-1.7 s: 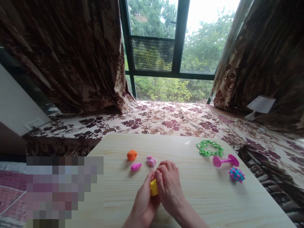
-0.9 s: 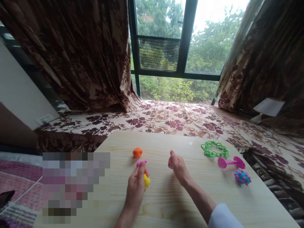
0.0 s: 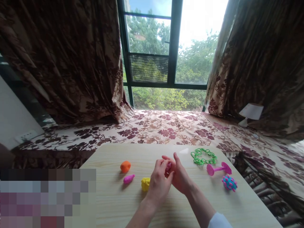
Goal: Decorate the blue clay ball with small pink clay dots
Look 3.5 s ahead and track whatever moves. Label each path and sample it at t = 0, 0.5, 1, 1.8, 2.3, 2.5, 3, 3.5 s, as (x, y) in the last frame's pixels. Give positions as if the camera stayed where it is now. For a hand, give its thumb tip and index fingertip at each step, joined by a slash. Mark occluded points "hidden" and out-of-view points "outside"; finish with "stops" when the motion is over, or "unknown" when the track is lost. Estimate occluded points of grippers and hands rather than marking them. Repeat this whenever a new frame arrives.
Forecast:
pale pink mottled clay lump: (169, 167) (167, 159) (172, 160) (169, 161) (167, 160) (166, 162) (154, 162) (163, 165)
left hand: (173, 172)/(174, 163) (165, 155)/(166, 158) (172, 161)/(171, 162) (168, 160)/(173, 161) (167, 158)/(172, 159) (166, 158)/(168, 164) (155, 153)/(154, 166) (158, 153)/(169, 155)
right hand: (177, 153)/(165, 159) (167, 162)/(165, 157) (174, 156)/(173, 165) (173, 160)/(171, 163) (168, 165)/(167, 162) (167, 166)/(168, 162) (170, 167)/(167, 161) (167, 171)/(162, 165)

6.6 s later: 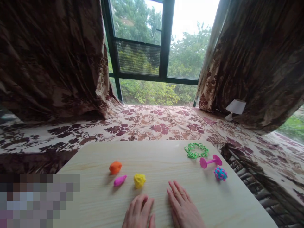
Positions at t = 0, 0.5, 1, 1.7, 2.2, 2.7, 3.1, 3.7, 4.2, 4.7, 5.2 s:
pale pink mottled clay lump: hidden hidden hidden hidden (165, 179) (166, 195) (165, 199) (163, 197) (166, 203) (173, 203) (171, 196)
right hand: (174, 204)/(166, 187) (175, 214)/(167, 195) (161, 188)/(160, 172) (164, 218)/(159, 194) (161, 159)/(157, 158) (169, 194)/(166, 195) (173, 200)/(170, 196) (170, 202)/(168, 202) (169, 211)/(164, 212) (172, 199)/(171, 208) (175, 201)/(172, 201)

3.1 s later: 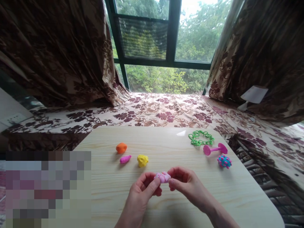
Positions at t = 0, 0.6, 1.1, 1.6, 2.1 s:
pale pink mottled clay lump: (163, 177) (161, 176) (163, 181) (170, 181) (169, 176)
left hand: (158, 179)/(161, 178) (158, 176)/(162, 170) (165, 181)/(170, 178) (170, 179)/(171, 186) (168, 176)/(170, 180)
right hand: (170, 179)/(167, 176) (167, 181)/(166, 181) (166, 188)/(161, 188) (170, 178)/(169, 186) (172, 180)/(169, 180)

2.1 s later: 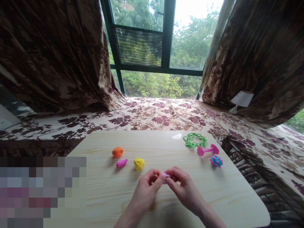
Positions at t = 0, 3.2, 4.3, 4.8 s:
left hand: (163, 176)/(165, 180) (139, 191)/(143, 190) (139, 194)/(143, 187) (139, 194)/(144, 187)
right hand: (167, 179)/(165, 180) (161, 178)/(158, 164) (159, 176)/(158, 164) (157, 179)/(156, 166)

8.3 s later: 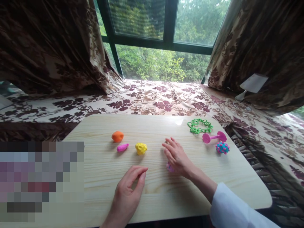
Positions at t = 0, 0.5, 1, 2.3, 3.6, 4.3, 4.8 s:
yellow clay lump: (141, 148) (141, 148) (141, 148) (141, 148) hidden hidden (141, 171)
pale pink mottled clay lump: (170, 167) (184, 172) (178, 172) (167, 174) hidden hidden hidden
left hand: (146, 176)/(150, 168) (180, 176)/(183, 167) (178, 174)/(183, 172) (167, 169)/(173, 170) (149, 146)/(152, 146) (148, 155)/(153, 144) (152, 177)/(157, 159)
right hand: (166, 150)/(162, 145) (187, 168)/(183, 164) (183, 175)/(179, 175) (171, 175)/(170, 178) (170, 154)/(168, 156) (177, 167)/(170, 167) (181, 166)/(175, 157)

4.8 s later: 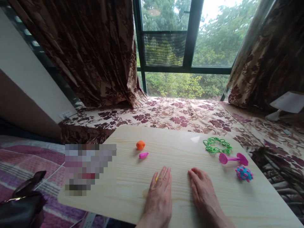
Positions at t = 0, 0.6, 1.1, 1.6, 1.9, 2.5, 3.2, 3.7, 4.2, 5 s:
yellow clay lump: (157, 180) (139, 162) (127, 151) (128, 147) (128, 142) stops
left hand: (167, 186)/(172, 171) (160, 183)/(160, 185) (133, 148)/(135, 148) (131, 151)/(128, 142) (155, 162)/(157, 153) (159, 166)/(160, 159) stops
right hand: (195, 183)/(189, 173) (192, 185)/(189, 176) (184, 191)/(180, 178) (186, 190)/(182, 174) (166, 160)/(168, 151) (166, 160)/(169, 150) (173, 168)/(175, 156) (169, 164)/(172, 153) (166, 167)/(168, 155) (179, 184)/(175, 168)

